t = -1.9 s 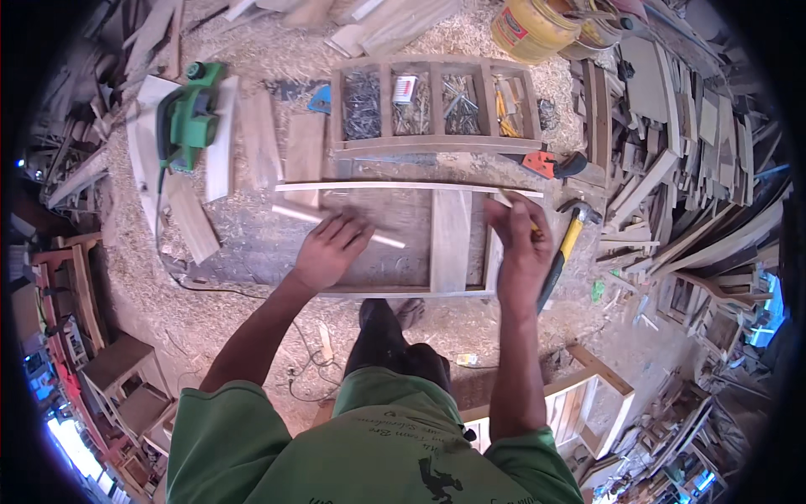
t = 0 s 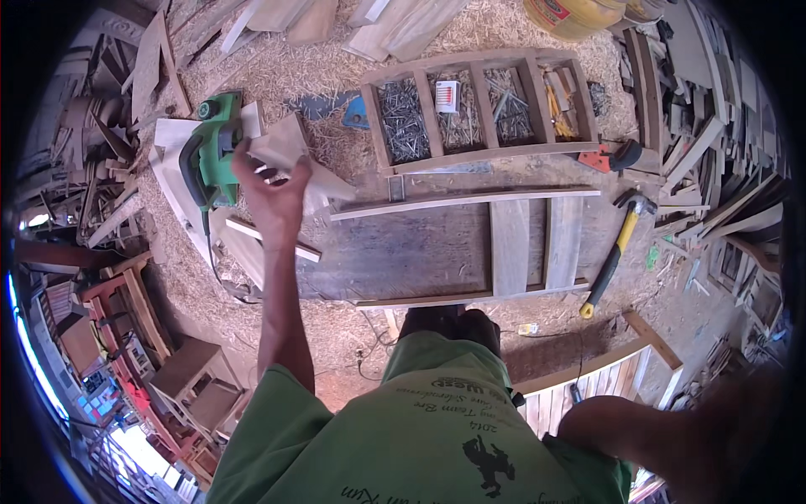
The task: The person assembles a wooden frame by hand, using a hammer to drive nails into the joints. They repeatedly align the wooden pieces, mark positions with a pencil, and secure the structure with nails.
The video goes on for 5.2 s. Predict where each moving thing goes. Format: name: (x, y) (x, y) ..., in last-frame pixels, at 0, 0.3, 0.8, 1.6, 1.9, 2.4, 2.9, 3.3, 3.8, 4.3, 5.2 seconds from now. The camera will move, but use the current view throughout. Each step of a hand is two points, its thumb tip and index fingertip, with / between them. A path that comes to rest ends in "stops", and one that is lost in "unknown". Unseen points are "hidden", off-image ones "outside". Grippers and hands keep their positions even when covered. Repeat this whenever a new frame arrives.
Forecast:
ladder-like wooden frame: (504, 247) (499, 249) (525, 253) (528, 283) (532, 279) (531, 280) (525, 349) (509, 315) (505, 310) (500, 304) (502, 300)
short wide wooden slat: (302, 170) (291, 196) (293, 331) (478, 340) (482, 297) (479, 282) (485, 277) (474, 280) (468, 278) hidden hidden
left hand: (310, 162)/(252, 143) (315, 191)/(255, 167) (266, 361)/(237, 341) (467, 348)/(469, 327) (474, 308)/(473, 284) (469, 296)/(467, 270) (472, 290)/(472, 271) (476, 288)/(473, 273) (461, 298)/(457, 279) (372, 143)/(372, 132) (373, 98)/(378, 91)
right hand: (758, 344)/(759, 275) (492, 238)/(537, 211) (514, 244)/(559, 228) (520, 267)/(574, 249) (519, 268)/(570, 248) (521, 268)/(570, 248) (513, 318)/(535, 289) (498, 299)/(509, 266) (507, 290)/(506, 269) (506, 296)/(500, 279) (492, 299)/(486, 269)

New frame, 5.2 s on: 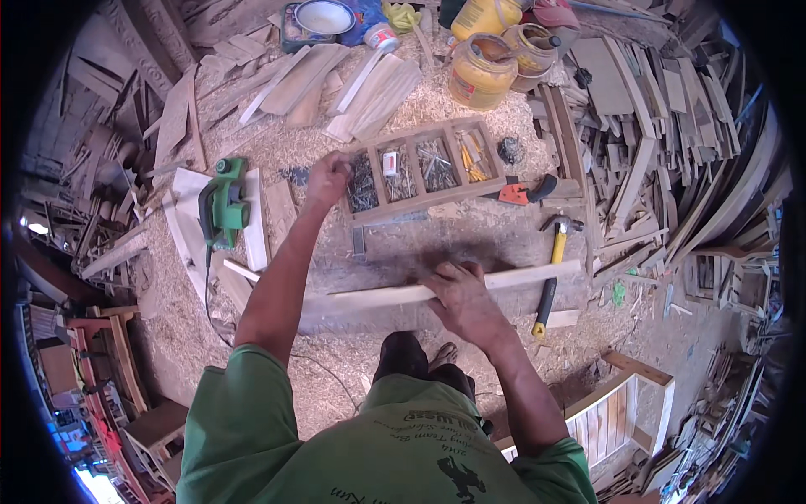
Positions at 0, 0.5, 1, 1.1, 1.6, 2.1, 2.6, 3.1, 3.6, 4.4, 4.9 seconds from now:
claw hammer with yellow and black handle: (553, 270) (553, 270) (553, 270) (553, 270) (565, 270) (562, 370) (468, 332) (468, 317) (469, 315) (454, 317) (440, 310)
ladder-like wooden frame: (435, 296) (437, 284) (451, 292) (451, 291) (456, 292) (457, 291) (447, 297) (444, 294) (441, 296) (458, 276) (458, 278)
small metal nail: hidden (370, 291) (402, 281) (401, 281) (405, 277) (413, 274) (413, 279) (418, 277) (418, 278) hidden hidden
left hand: (347, 167)/(351, 162) (365, 289)/(365, 273) (402, 284)/(396, 275) (401, 283)/(396, 274) (405, 281)/(407, 274) (409, 280)/(414, 272) (415, 282)/(417, 276) (419, 280)/(418, 276) (418, 281)/(418, 276) (417, 281)/(413, 258) (421, 285)/(417, 261)
right hand: (431, 304)/(422, 277) (427, 295)/(419, 272) (467, 300)/(480, 282) (521, 303)/(550, 289) (559, 303)/(560, 307) (534, 373)/(540, 353) (471, 372)/(485, 339) (468, 361)/(472, 326) (469, 355)/(478, 323) (447, 326)/(454, 308) (433, 318)/(446, 295)

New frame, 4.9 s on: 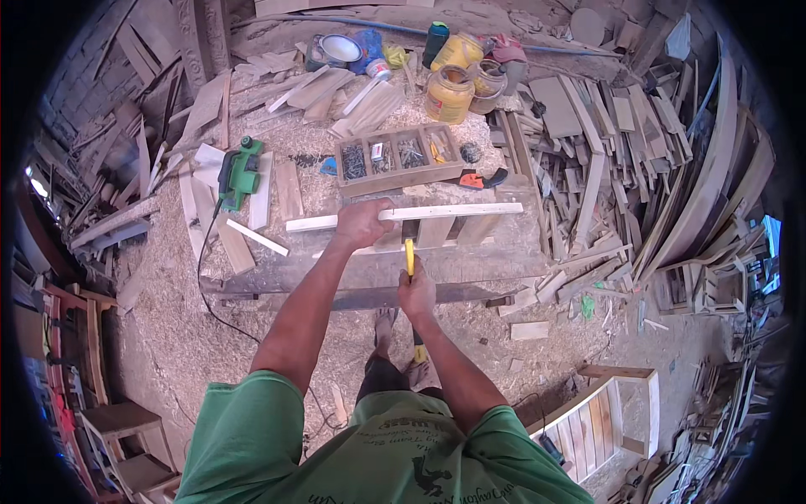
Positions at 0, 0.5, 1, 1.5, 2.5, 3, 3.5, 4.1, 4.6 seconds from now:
claw hammer with yellow and black handle: (411, 272) (414, 270) (412, 269) (418, 225) (379, 238) (390, 244) (414, 218) (345, 213) (336, 194)
ladder-like wooden frame: (424, 226) (424, 228) (423, 228) (419, 228) (414, 231) (418, 233) (414, 232) (405, 236) (394, 234)
left hand: (394, 229)/(392, 212) (396, 228)/(391, 214) (396, 228)/(392, 214) (396, 229)/(393, 213) (398, 236)/(395, 220) (398, 230)/(396, 216) (395, 232)/(393, 211) (387, 244)/(384, 228) (385, 239)/(383, 224)
right hand: (404, 272)/(415, 254) (407, 271)/(417, 253) (406, 275)/(417, 254) (434, 255)/(447, 213) (426, 261)/(432, 219) (435, 258)/(444, 223) (478, 237)/(496, 194) (406, 215)/(398, 218) (428, 247)/(426, 242)

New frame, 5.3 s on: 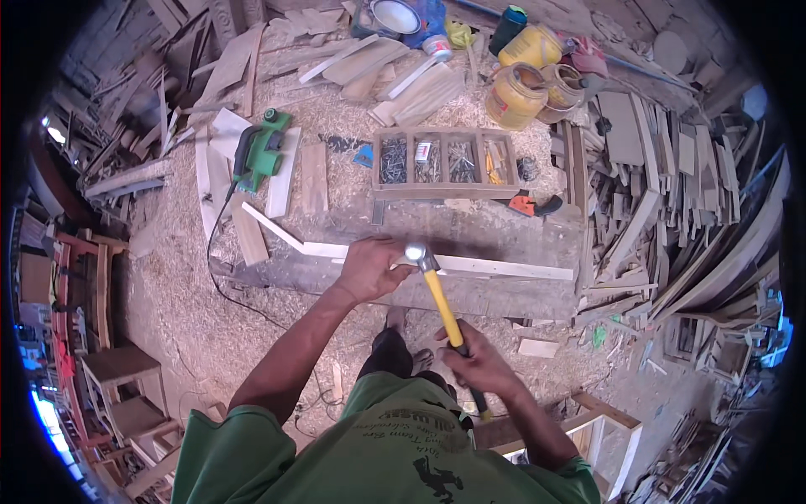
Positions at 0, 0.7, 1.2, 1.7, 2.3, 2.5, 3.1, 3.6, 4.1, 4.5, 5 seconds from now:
claw hammer with yellow and black handle: (447, 318) (446, 308) (647, 399) (570, 333) (548, 382) (459, 308) (560, 362) (475, 344) (503, 377) (494, 328) (467, 297)
ladder-like wooden frame: (438, 265) (441, 270) (442, 270) (442, 272) (447, 275) (447, 268) (455, 269) (461, 258) (471, 272) stops
short wide wooden slat: hidden (419, 271) (420, 271) (421, 272) (424, 272) (423, 269) (423, 269) (417, 253) (432, 275) (436, 285) (435, 289)
left hand: (409, 269)/(414, 249) (412, 267)/(413, 248) (417, 265)/(415, 248) (412, 264)/(416, 250) (415, 267)/(415, 250) (416, 264)/(415, 248) (414, 262)/(413, 246) (419, 240)/(414, 222) (423, 242)/(424, 233) (431, 263)/(424, 236) (431, 268)/(422, 240)
right hand: (440, 351)/(439, 336) (446, 319)/(434, 312) (556, 382)/(634, 343) (528, 355)/(601, 309) (488, 366)/(511, 341) (458, 323)/(475, 288) (496, 347)/(533, 320) (467, 339)/(473, 325) (497, 368)/(514, 350) (498, 313)/(511, 297) (468, 291)/(479, 274)

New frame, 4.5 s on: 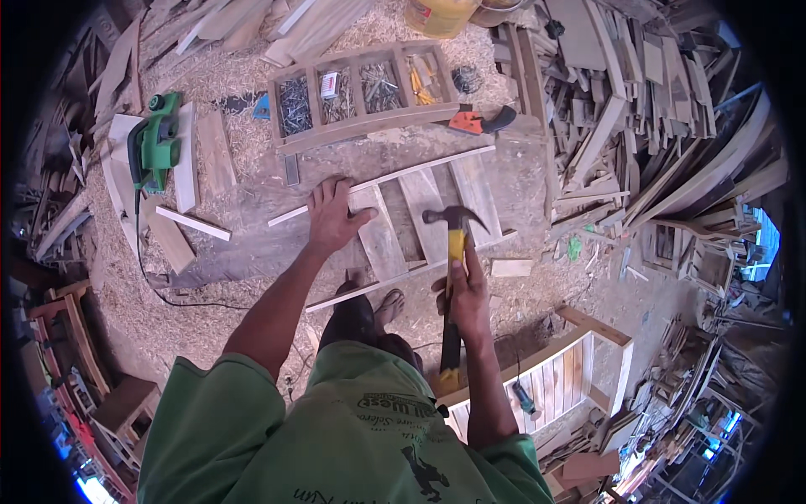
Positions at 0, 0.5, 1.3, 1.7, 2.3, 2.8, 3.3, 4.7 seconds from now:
claw hammer with yellow and black handle: (455, 277) (416, 245) (425, 244) (462, 287) (515, 324) (475, 271) (478, 278) (456, 315)
ladder-like wooden frame: (416, 219) (411, 210) (410, 205) (423, 213) (453, 218) (408, 184) stops
short wide wooden slat: (379, 234) (379, 240) (377, 241) (379, 233) (390, 209) hidden hidden (390, 166)
left hand: (368, 210)/(353, 180) (370, 216)/(351, 185) (368, 224)/(350, 192) (364, 202)/(353, 185) (370, 207)/(368, 185) (355, 166)/(353, 154) (302, 102)/(298, 103) (349, 195)/(352, 188)
right hand: (456, 261)/(470, 236) (415, 238)/(427, 213) (419, 243)/(428, 216) (457, 285)/(472, 258) (506, 330)/(538, 295) (467, 282)/(483, 249) (466, 292)/(491, 261) (453, 326)/(460, 300)

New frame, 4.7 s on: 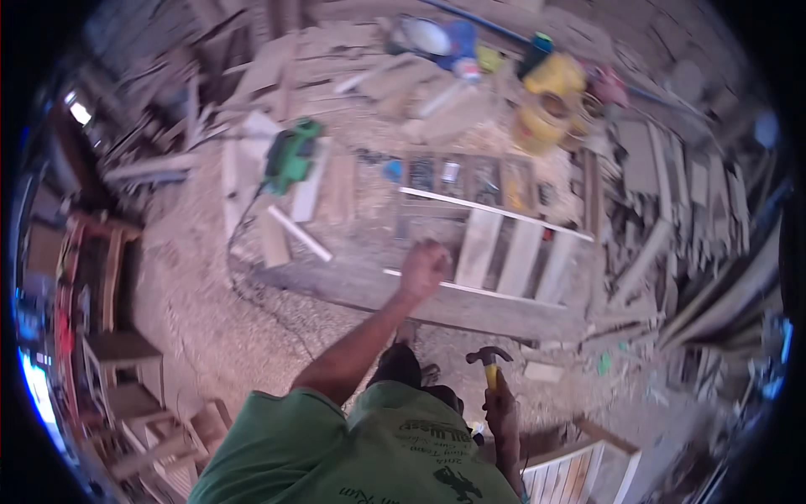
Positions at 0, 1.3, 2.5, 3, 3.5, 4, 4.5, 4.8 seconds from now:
claw hammer with yellow and black handle: (492, 383) (524, 338) (500, 325) (510, 328) (518, 335) (509, 327) (502, 333) (583, 396)
ladder-like wooden frame: (500, 252) (502, 305) (498, 300) (501, 296) (500, 293) (501, 293) (498, 298) (495, 295)
short wide wooden slat: (477, 248) (473, 296) (477, 294) stops
small metal nail: hidden (455, 253) (475, 276) hidden hidden hidden hidden hidden
left hand: (440, 261)/(444, 257) (450, 260)/(452, 252) (467, 282)/(471, 275) (465, 280)/(470, 267) (469, 282)/(467, 265) (473, 284)/(472, 267) stops
right hand: (488, 392)/(499, 372) (518, 352)/(537, 324) (497, 350)/(510, 312) (504, 339)/(523, 308) (508, 353)/(535, 318) (503, 337)/(521, 304) (498, 348)/(520, 314) (517, 367)/(547, 341)

